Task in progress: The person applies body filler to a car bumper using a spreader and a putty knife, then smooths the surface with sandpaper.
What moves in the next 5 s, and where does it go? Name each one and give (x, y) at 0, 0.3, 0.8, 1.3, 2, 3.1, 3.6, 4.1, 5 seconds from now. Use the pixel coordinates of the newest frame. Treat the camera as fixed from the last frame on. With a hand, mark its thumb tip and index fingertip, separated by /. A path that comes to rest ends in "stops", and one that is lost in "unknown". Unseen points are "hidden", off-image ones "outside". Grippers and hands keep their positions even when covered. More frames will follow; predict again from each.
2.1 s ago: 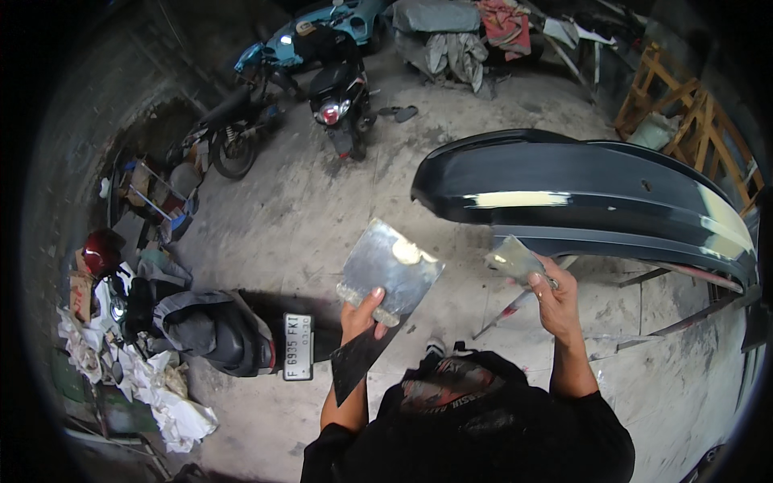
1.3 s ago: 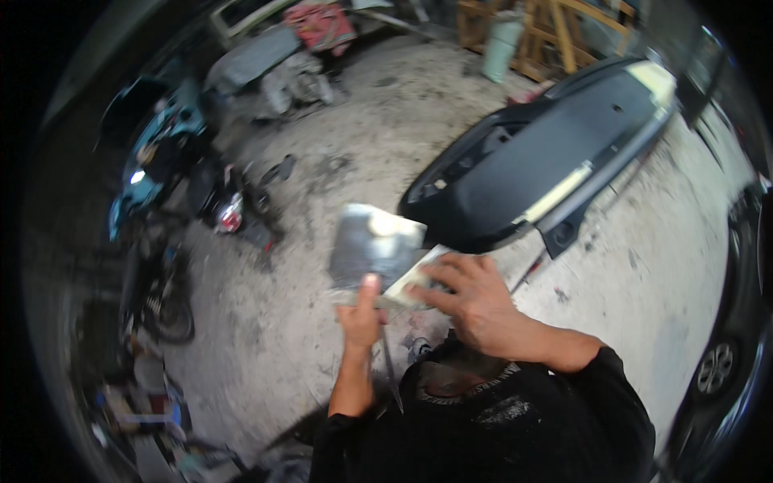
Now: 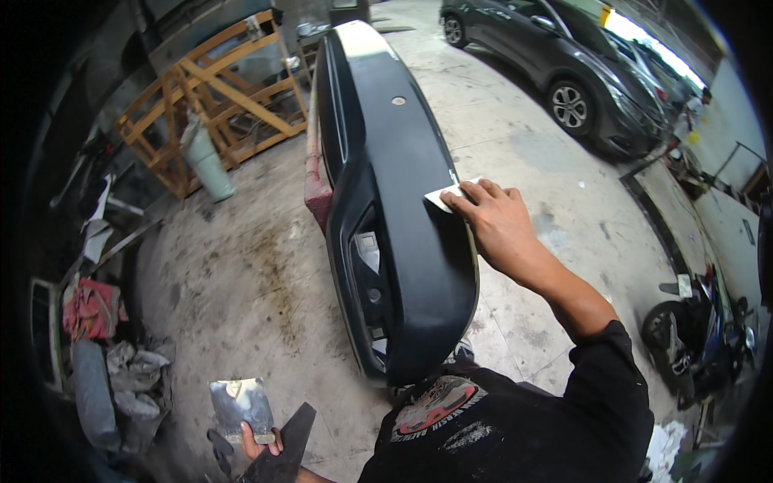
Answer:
wide metal putty knife with filler: (242, 408) (253, 396) (252, 393) (251, 390) (255, 383) (261, 398) (264, 396) (313, 395) (273, 417)
small filler spreader: (449, 196) (457, 231) (452, 242) (471, 310) (490, 326) (462, 267) (475, 353) (370, 447) (506, 247)
long dark tapered blade: (284, 452) (287, 439) (283, 435) (277, 437) (282, 429) (286, 448) (285, 451) (319, 480) (316, 461)
left hand: (235, 427)/(251, 419) (247, 412)/(262, 408) (246, 407)/(262, 407) (240, 405)/(262, 417) (246, 396)/(267, 413) (251, 411)/(270, 415) (255, 411)/(272, 414) (321, 432)/(331, 390) (268, 433)/(287, 420)
right hand: (474, 217)/(450, 195) (479, 250)/(457, 232) (472, 253)/(448, 239) (484, 334)/(461, 311) (506, 347)/(484, 330) (485, 284)/(457, 267) (491, 372)/(466, 357) (397, 467)/(363, 473) (505, 254)/(489, 229)

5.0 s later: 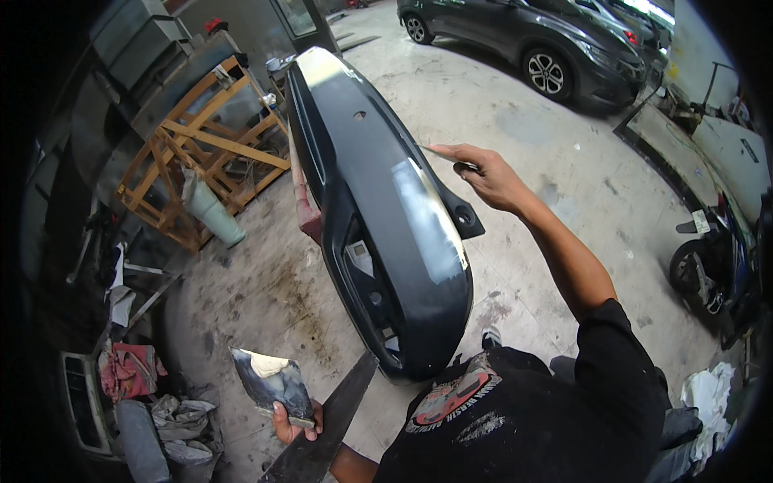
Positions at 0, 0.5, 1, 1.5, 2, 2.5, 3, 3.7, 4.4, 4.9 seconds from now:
wide metal putty knife with filler: (273, 385) (274, 375) (271, 416) (330, 423) (396, 378) (394, 394) (396, 383) (393, 393) (419, 363) (411, 368)
small filler spreader: (457, 162) (470, 190) (429, 164) (421, 173) (476, 270) (425, 172) (460, 220) (442, 194) (474, 254) (434, 199)
long dark tapered blade: (321, 432) (314, 429) (333, 454) (397, 458) (461, 449) (467, 437) (460, 437) (459, 441) (469, 442) (466, 434)
left hand: (269, 404)/(286, 387) (263, 393)/(288, 395) (267, 437)/(296, 433) (330, 447)/(350, 429) (407, 407)/(382, 373) (391, 431)/(393, 390) (398, 412)/(391, 380) (389, 429)/(384, 391) (416, 397)/(406, 368) (410, 404)/(400, 369)
right hand: (460, 170)/(432, 148) (501, 205)/(473, 183) (450, 171)/(422, 156) (445, 183)/(417, 182) (500, 277)/(490, 272) (453, 189)/(425, 179) (483, 227)/(458, 231) (468, 207)/(440, 201) (505, 272)/(482, 269) (464, 214)/(435, 206)

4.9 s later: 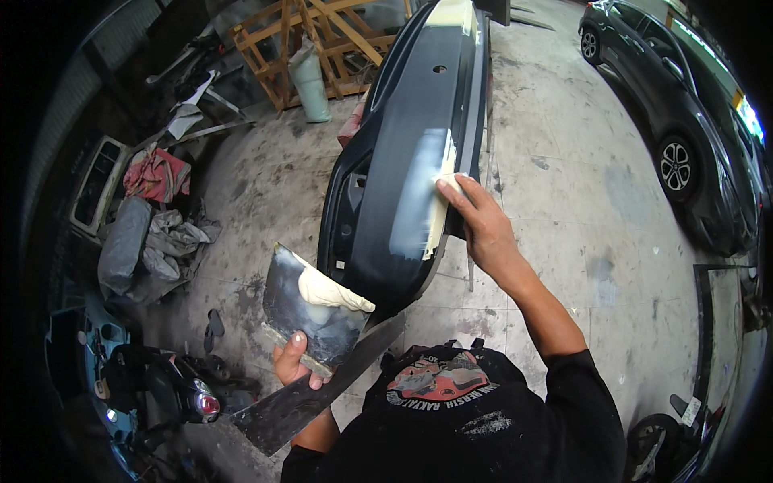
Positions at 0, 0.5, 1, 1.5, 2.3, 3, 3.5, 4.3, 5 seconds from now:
wide metal putty knife with filler: (314, 308) (315, 305) (313, 298) (322, 302) (300, 312) (295, 313) (302, 308) (304, 317) (289, 335)
small filler spreader: (449, 185) (446, 197) (444, 275) (414, 277) (435, 277) (456, 137) (459, 257) (457, 113) (308, 328)
long dark tapered blade: (308, 391) (307, 388) (299, 379) (303, 379) (302, 384) (303, 382) (306, 383) (308, 397) (274, 414)
left hand: (287, 332)/(308, 302) (288, 324)/(309, 302) (290, 317)/(311, 297) (296, 320)/(320, 292) (277, 323)/(304, 314) (281, 333)/(297, 307) (285, 326)/(303, 307) (283, 337)/(299, 313) (283, 358)/(290, 334)
right hand: (471, 218)/(442, 190) (466, 231)/(437, 202) (453, 303)/(428, 281) (455, 303)/(423, 279) (447, 304)/(421, 281) (474, 162)/(450, 139) (474, 282)/(447, 263) (482, 130)/(459, 113) (335, 351)/(305, 327)

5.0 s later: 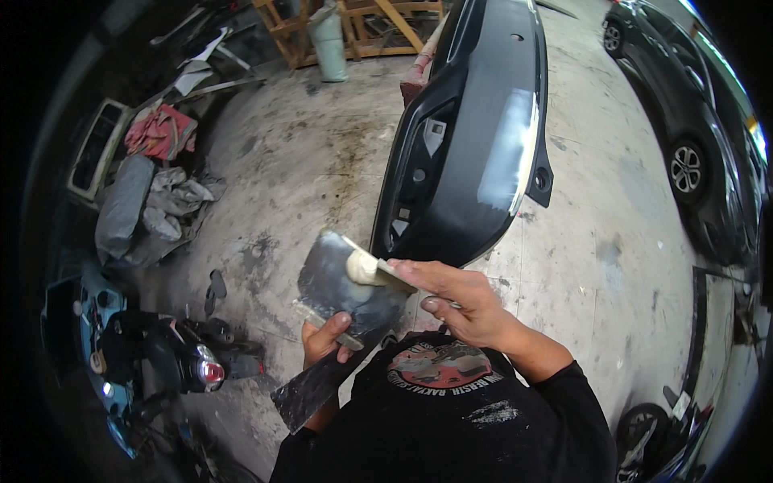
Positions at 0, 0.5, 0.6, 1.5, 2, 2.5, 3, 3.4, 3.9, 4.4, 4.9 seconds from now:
wide metal putty knife with filler: (345, 287) (242, 316) (247, 320) (280, 271) (503, 285) (642, 310) (679, 206) (681, 160) (670, 147) (630, 86) (596, 53)
small filler spreader: (394, 275) (315, 312) (310, 301) (308, 361) (561, 361) (661, 288) (704, 266) (689, 192) (684, 138) (638, 89) (626, 69)
long dark tapered blade: (324, 380) (236, 375) (237, 372) (263, 337) (436, 354) (587, 322) (646, 226) (673, 203) (663, 171) (626, 102) (595, 64)
left hand: (340, 314)/(343, 286) (231, 328)/(245, 323) (237, 331)/(250, 328) (268, 288)/(283, 276) (480, 296)/(505, 288) (633, 308)/(633, 315) (672, 209)/(671, 213) (681, 169)/(681, 173) (670, 148)/(665, 149) (632, 88)/(631, 90) (596, 55)/(597, 57)
right hand: (419, 302)/(395, 273) (322, 299)/(325, 292) (312, 275)/(312, 270) (292, 325)/(310, 258) (587, 324)/(572, 260) (665, 273)/(656, 259) (712, 266)/(710, 261) (698, 195)/(694, 192) (692, 140)/(688, 135) (645, 105)/(641, 90) (628, 71)/(622, 67)

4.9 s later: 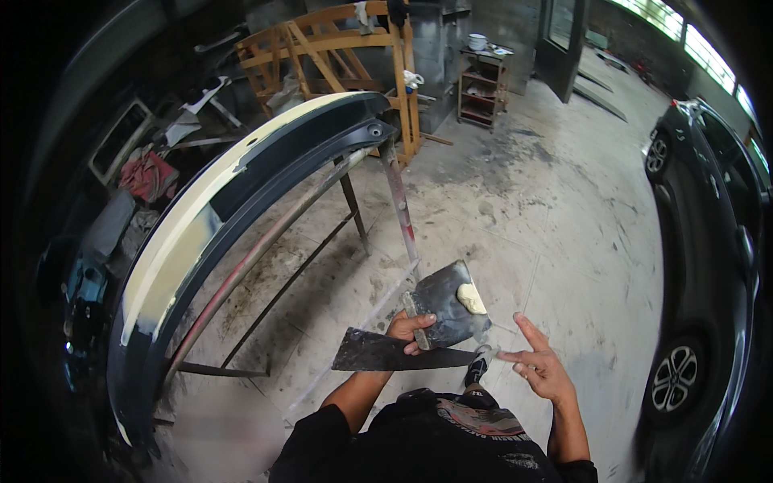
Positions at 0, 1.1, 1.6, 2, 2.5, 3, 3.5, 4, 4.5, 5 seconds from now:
wide metal putty knife with filler: (448, 305) (462, 123) (419, 110) (410, 98) (395, 95) (441, 127) (428, 149) (416, 155) (430, 165) (430, 170)
small filler spreader: (512, 359) (498, 138) (438, 95) (410, 81) (400, 85) (352, 83) (355, 90) (359, 93) (360, 126) (354, 125)
long dark tapered blade: (389, 353) (447, 157) (444, 132) (459, 103) (448, 92) (452, 112) (439, 132) (436, 135) (434, 138) (434, 144)
left hand: (432, 317)/(443, 316) (459, 129)/(465, 131) (425, 112)/(421, 115) (420, 95)/(410, 103) (403, 92)/(397, 99) (451, 124)/(434, 127) (435, 146)/(413, 148) (426, 151)/(405, 155) (438, 157)/(423, 168) (438, 160)/(424, 174)
right hand: (513, 368)/(504, 352) (501, 137)/(492, 135) (446, 97)/(435, 96) (422, 81)/(410, 78) (405, 77)/(399, 82) (351, 82)/(351, 82) (348, 88)/(355, 87) (356, 87)/(372, 92) (347, 122)/(369, 123) (336, 120)/(361, 123)

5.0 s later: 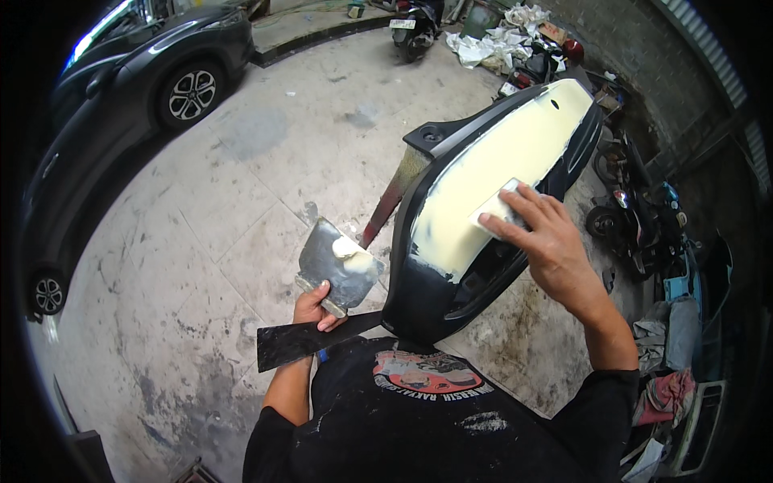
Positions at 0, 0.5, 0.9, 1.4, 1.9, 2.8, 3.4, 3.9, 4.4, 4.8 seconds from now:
small filler spreader: (501, 208) (435, 272) (428, 291) (418, 283) (454, 313) (452, 319) (433, 283) (442, 285) (451, 309) (456, 272)
left hand: (318, 279)/(347, 272) (326, 269)/(363, 272) (327, 272)/(366, 280) (329, 271)/(368, 275) (330, 272)/(368, 273) (331, 272)/(369, 277) (328, 275)/(363, 277) stops
right hand: (536, 230)/(491, 216) (449, 311)/(418, 291) (441, 334)/(415, 312) (425, 329)/(400, 307) (465, 345)/(435, 327) (465, 348)/(434, 329) (449, 316)/(414, 296) (461, 311)/(422, 289) (466, 341)/(434, 319) (478, 297)/(437, 279)

